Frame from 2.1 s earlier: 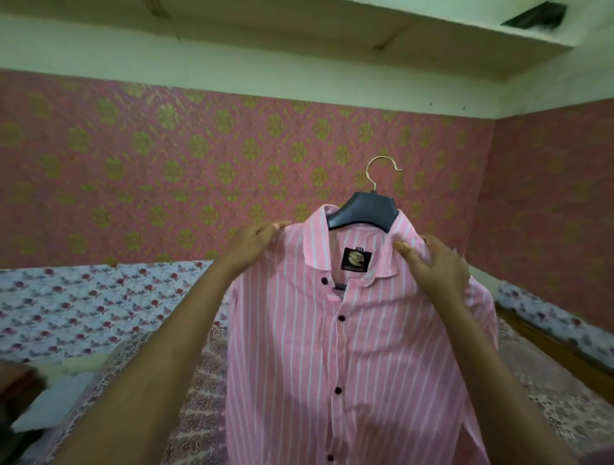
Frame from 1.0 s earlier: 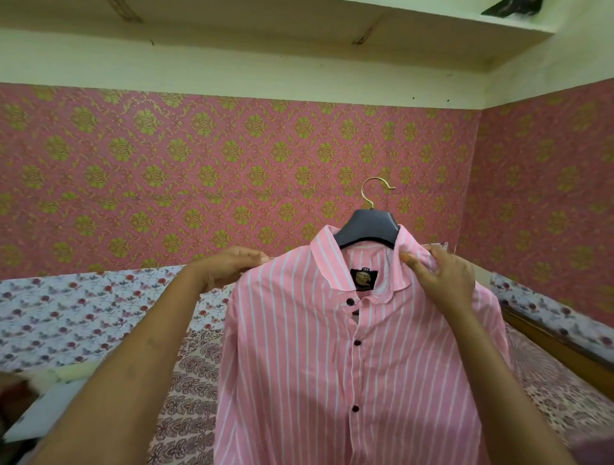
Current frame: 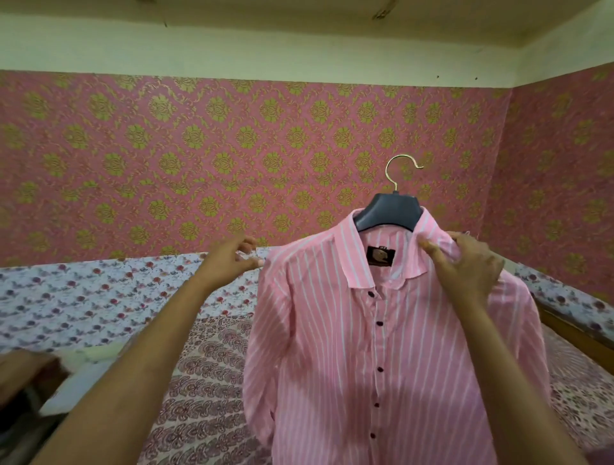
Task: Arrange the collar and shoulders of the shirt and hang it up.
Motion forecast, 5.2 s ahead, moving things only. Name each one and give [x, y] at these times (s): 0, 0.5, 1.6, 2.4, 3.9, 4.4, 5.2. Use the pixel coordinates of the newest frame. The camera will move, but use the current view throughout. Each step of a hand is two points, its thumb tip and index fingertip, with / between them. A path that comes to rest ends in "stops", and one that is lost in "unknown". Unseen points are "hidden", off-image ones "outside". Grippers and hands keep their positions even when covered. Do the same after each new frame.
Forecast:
pink striped shirt: [389, 343] [381, 356] [381, 375] [352, 355] [345, 367] [341, 361] [373, 376]
black hanger with metal hook: [391, 208] [390, 216] [374, 234] [334, 206] [343, 216] [344, 218] [393, 224]
left hand: [268, 260]/[259, 246] [260, 271]/[257, 285] [306, 262]/[301, 261] [294, 240]/[296, 235] [304, 245]/[297, 233] [305, 240]/[296, 245] [356, 255]/[326, 260]
right hand: [423, 238]/[447, 237] [423, 246]/[443, 237] [410, 264]/[429, 258] [521, 282]/[505, 293] [457, 284]/[458, 282] [443, 254]/[457, 247] [409, 259]/[447, 269]

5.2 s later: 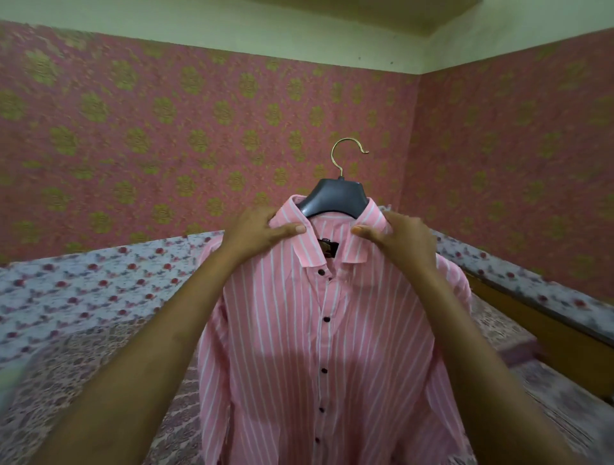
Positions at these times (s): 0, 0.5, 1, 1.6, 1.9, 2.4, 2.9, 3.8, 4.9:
pink striped shirt: [328, 336] [429, 413] hidden hidden hidden hidden hidden hidden hidden
black hanger with metal hook: [337, 195] [502, 227] hidden hidden hidden hidden hidden hidden hidden
left hand: [305, 225]/[275, 235] [438, 265]/[391, 264] unknown
right hand: [352, 226]/[384, 233] [520, 278]/[606, 325] unknown

